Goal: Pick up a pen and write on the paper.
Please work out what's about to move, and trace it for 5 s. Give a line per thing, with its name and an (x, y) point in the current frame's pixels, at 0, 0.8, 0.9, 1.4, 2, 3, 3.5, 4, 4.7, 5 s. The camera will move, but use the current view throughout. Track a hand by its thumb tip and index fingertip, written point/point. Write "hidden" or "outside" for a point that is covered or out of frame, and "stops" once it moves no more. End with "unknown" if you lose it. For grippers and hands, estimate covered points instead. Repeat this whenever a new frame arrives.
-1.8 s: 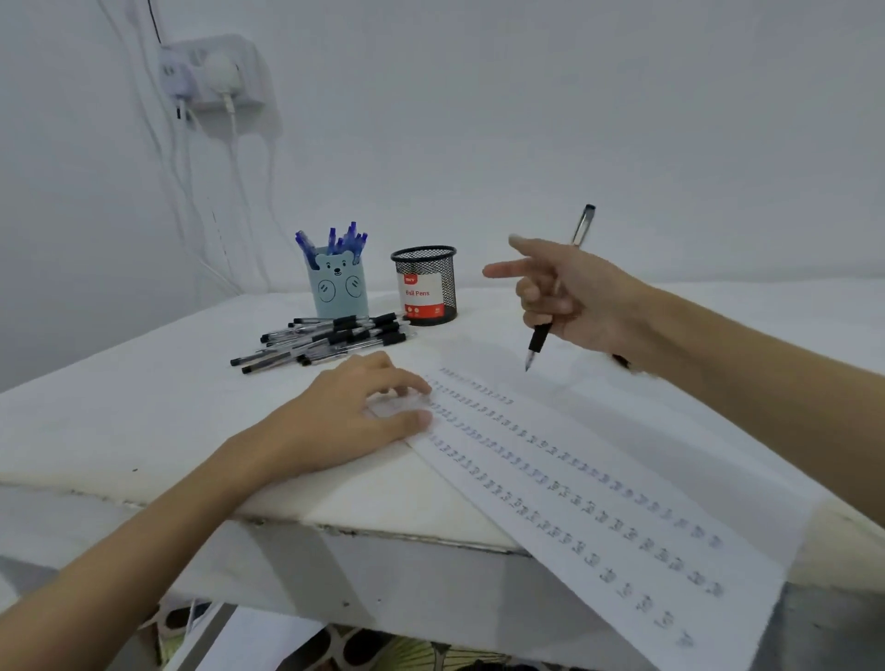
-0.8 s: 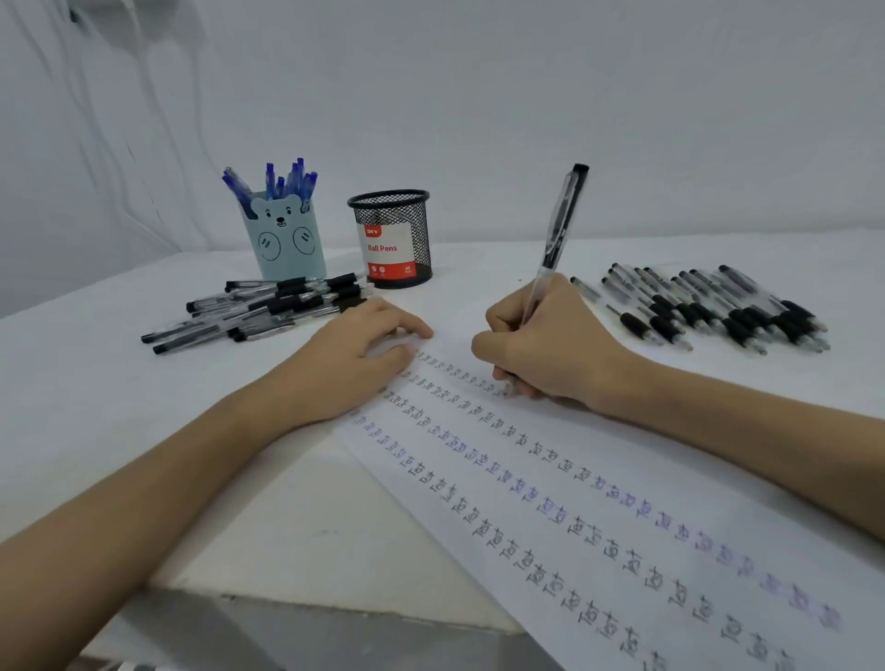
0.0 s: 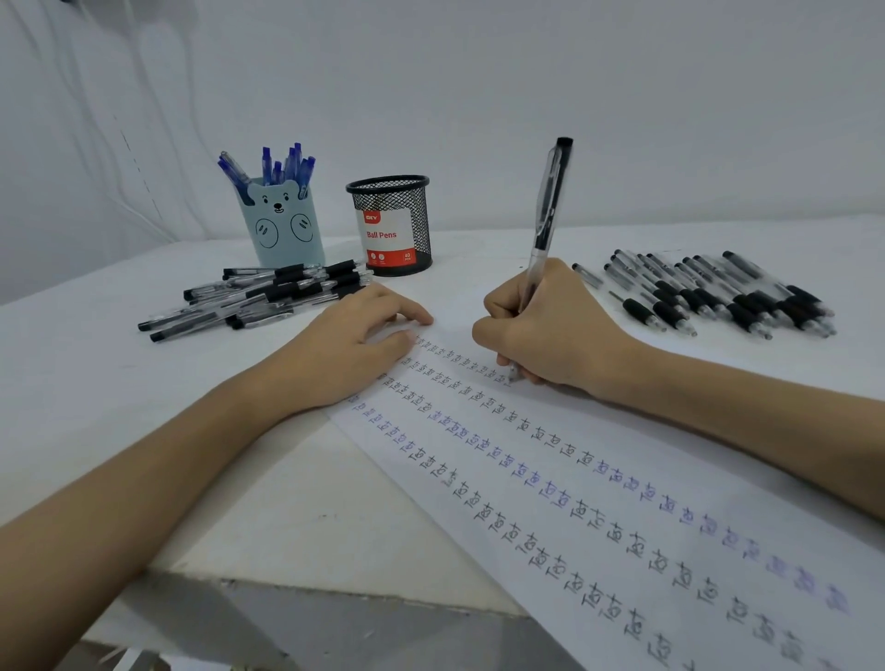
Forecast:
white sheet of paper with writing: (588, 457) (588, 457) (588, 457) (588, 462) (552, 473) (521, 434) (521, 434) (521, 434) (558, 451) (599, 457)
clear pen with black grip: (538, 260) (541, 259) (534, 259) (578, 248) (575, 275) (585, 305) stops
clear pen with black grip: hidden hidden hidden hidden hidden hidden (242, 294) (263, 260) (590, 197) (621, 218)
left hand: (416, 332)/(441, 321) (416, 331)/(439, 320) (415, 329)/(438, 321) (461, 358)/(455, 330) (445, 341)/(464, 322) (374, 334)/(382, 315) (221, 353)/(247, 335) (218, 353)/(239, 337) (412, 388)/(411, 346) (417, 366)/(432, 354)
right hand: (486, 326)/(531, 331) (491, 323)/(530, 332) (490, 322)/(533, 328) (531, 218)/(555, 237) (556, 238)/(558, 268) (497, 235)/(520, 240) (276, 287)/(261, 281) (300, 269)/(277, 256) (630, 59)/(628, 186) (572, 167)/(509, 222)

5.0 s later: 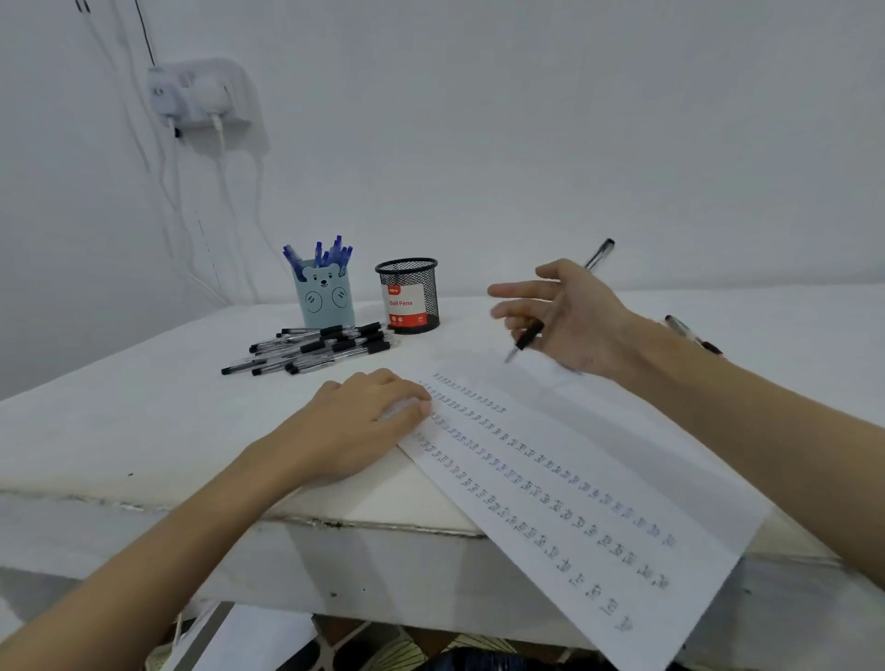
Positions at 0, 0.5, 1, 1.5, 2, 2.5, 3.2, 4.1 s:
clear pen with black grip: (560, 299) (532, 330) (534, 333) (534, 330) (532, 328) (532, 329) (574, 321) (589, 348)
left hand: (427, 396)/(438, 390) (435, 366)/(445, 369) (433, 373)/(438, 377) (436, 373)/(439, 377) (433, 374)/(439, 376) (432, 375)/(438, 376) (459, 386)/(460, 378) (447, 386)/(453, 375)
right hand: (528, 267)/(488, 301) (477, 340)/(491, 389) (496, 375)/(522, 379) (497, 371)/(526, 376) (495, 371)/(525, 378) (499, 369)/(526, 378) (557, 287)/(547, 315) (553, 338)/(571, 331)

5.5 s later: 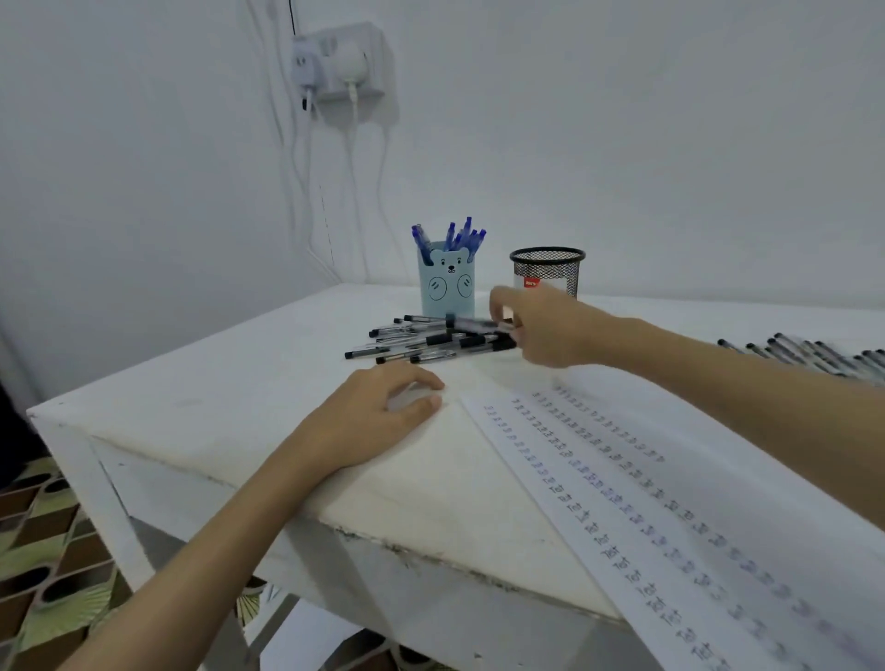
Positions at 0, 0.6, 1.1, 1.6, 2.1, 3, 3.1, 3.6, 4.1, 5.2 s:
white sheet of paper with writing: (684, 498) (732, 536) (797, 569) (801, 569) (801, 569) (801, 569) (801, 569) (801, 569) (801, 569) (705, 549)
clear pen with black grip: (495, 325) (794, 309) (796, 369) (795, 369) (778, 365) (765, 361) (766, 362) (763, 360) (774, 367) (793, 381)
left hand: (436, 395)/(447, 384) (572, 417)/(572, 408) (601, 414)/(611, 412) (600, 400)/(605, 397) (596, 396)/(603, 395) (592, 397)/(601, 393) (592, 397)/(601, 393) (598, 403)/(602, 397) (636, 425)/(617, 402) (606, 426)/(598, 399)
right hand: (521, 329)/(495, 325) (842, 187)/(813, 293) (772, 287)/(692, 402) (666, 364)/(690, 411) (692, 416)/(759, 427) (684, 411)/(754, 427) (686, 408)/(756, 424) (687, 405)/(755, 419) (713, 324)/(753, 363) (753, 373)/(763, 366)

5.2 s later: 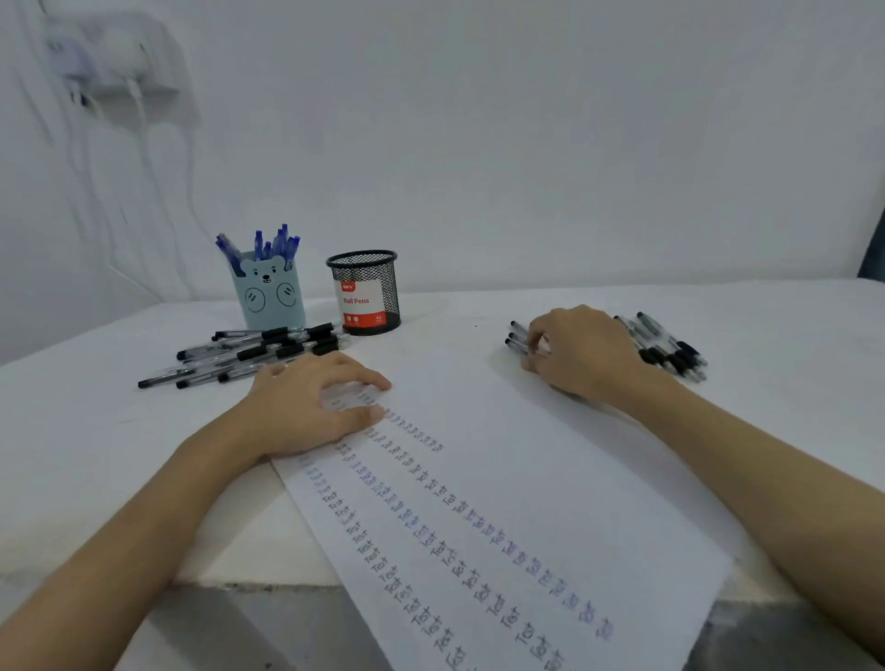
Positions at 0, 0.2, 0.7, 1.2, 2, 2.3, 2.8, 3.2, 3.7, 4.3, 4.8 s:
white sheet of paper with writing: (487, 501) (470, 501) (469, 483) (469, 483) (469, 483) (478, 487) (506, 492) (508, 497) (505, 503) stops
clear pen with black grip: hidden hidden hidden (231, 360) (418, 285) (475, 317) (518, 326) (480, 302) (498, 316) (505, 332) (493, 332)
left hand: (385, 412)/(396, 388) (376, 413)/(386, 386) (219, 402)/(228, 397) (214, 414)/(219, 406) (209, 404)/(224, 404) (336, 421)/(354, 396) (370, 446)/(376, 418) (347, 433)/(370, 408) stops
right hand: (521, 346)/(531, 340) (520, 345)/(532, 334) (331, 313)/(338, 322) (251, 346)/(243, 338) (404, 337)/(400, 326) (424, 284)/(430, 312) (518, 215)/(547, 303) (458, 273)/(408, 352) (507, 206)/(509, 304) (523, 242)/(532, 316) (461, 234)/(494, 309)

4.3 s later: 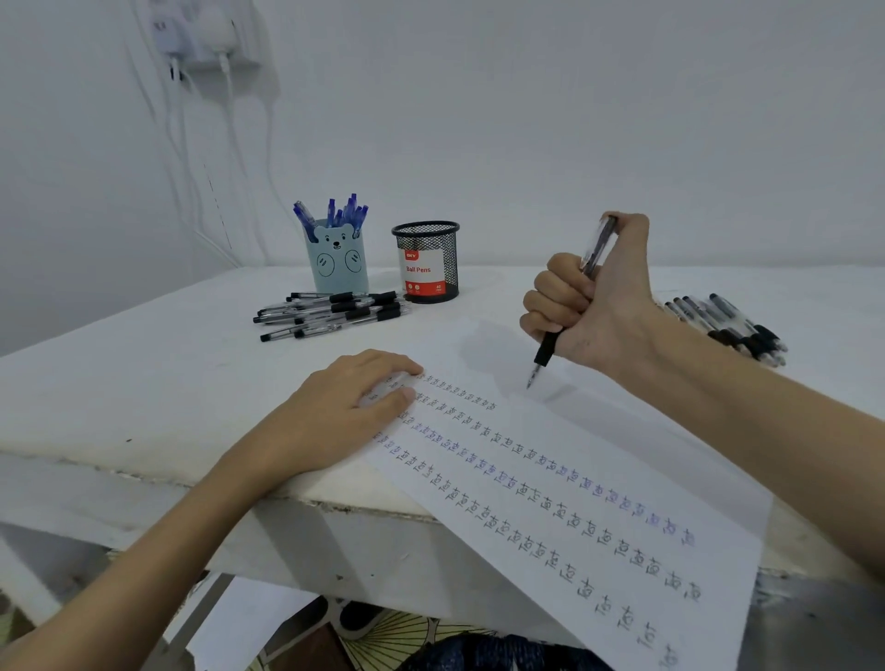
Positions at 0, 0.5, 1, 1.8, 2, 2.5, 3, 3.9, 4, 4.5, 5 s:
clear pen with black grip: (570, 302) (560, 300) (529, 307) (542, 307) (536, 307) (534, 305) (532, 307) (550, 313) (559, 308) (558, 303) (564, 352)
left hand: (415, 387)/(429, 369) (414, 387)/(429, 369) (413, 387)/(429, 367) (411, 386)/(429, 366) (411, 385)/(429, 365) (411, 385)/(431, 364) (411, 385)/(430, 364) (425, 394)/(433, 367) (425, 394)/(433, 367) (437, 396)/(431, 368) (416, 382)/(407, 365)
right hand: (595, 211)/(600, 286) (533, 201)/(562, 277) (501, 294)/(466, 320) (490, 360)/(519, 360) (491, 356)/(519, 359) (490, 355)/(520, 357) (489, 352)/(521, 357) (514, 279)/(529, 302) (533, 267)/(529, 297) (543, 279)/(541, 304) (556, 342)/(562, 344)

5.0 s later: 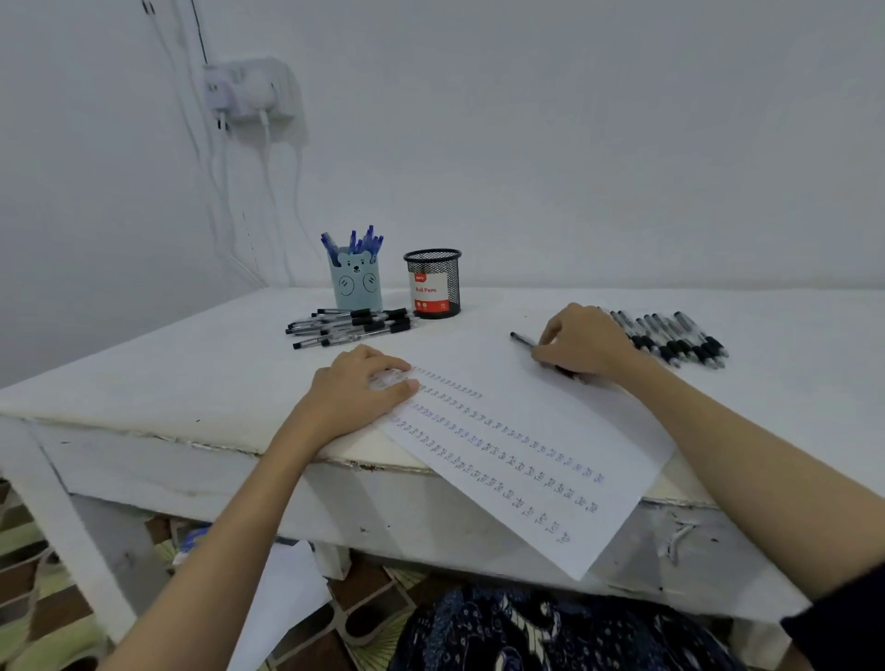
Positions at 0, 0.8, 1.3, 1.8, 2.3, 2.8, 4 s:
white sheet of paper with writing: (514, 432) (441, 432) (403, 421) (403, 421) (403, 421) (476, 417) (482, 408)
clear pen with black grip: (549, 360) (581, 351) stops
clear pen with black grip: hidden hidden (342, 329) (345, 331) (397, 289) (480, 304) (484, 311)
left hand: (424, 377)/(416, 367) (337, 377)/(348, 367) (326, 372)/(336, 361) (325, 374)/(335, 363) (359, 372)/(370, 358) (393, 352)/(403, 341) (401, 363)/(397, 350)
right hand: (540, 349)/(546, 351) (487, 283)/(492, 288) (356, 332)/(339, 333) (356, 337)/(344, 334) (377, 255)/(383, 261) (464, 266)/(469, 298) (453, 304)/(452, 317)

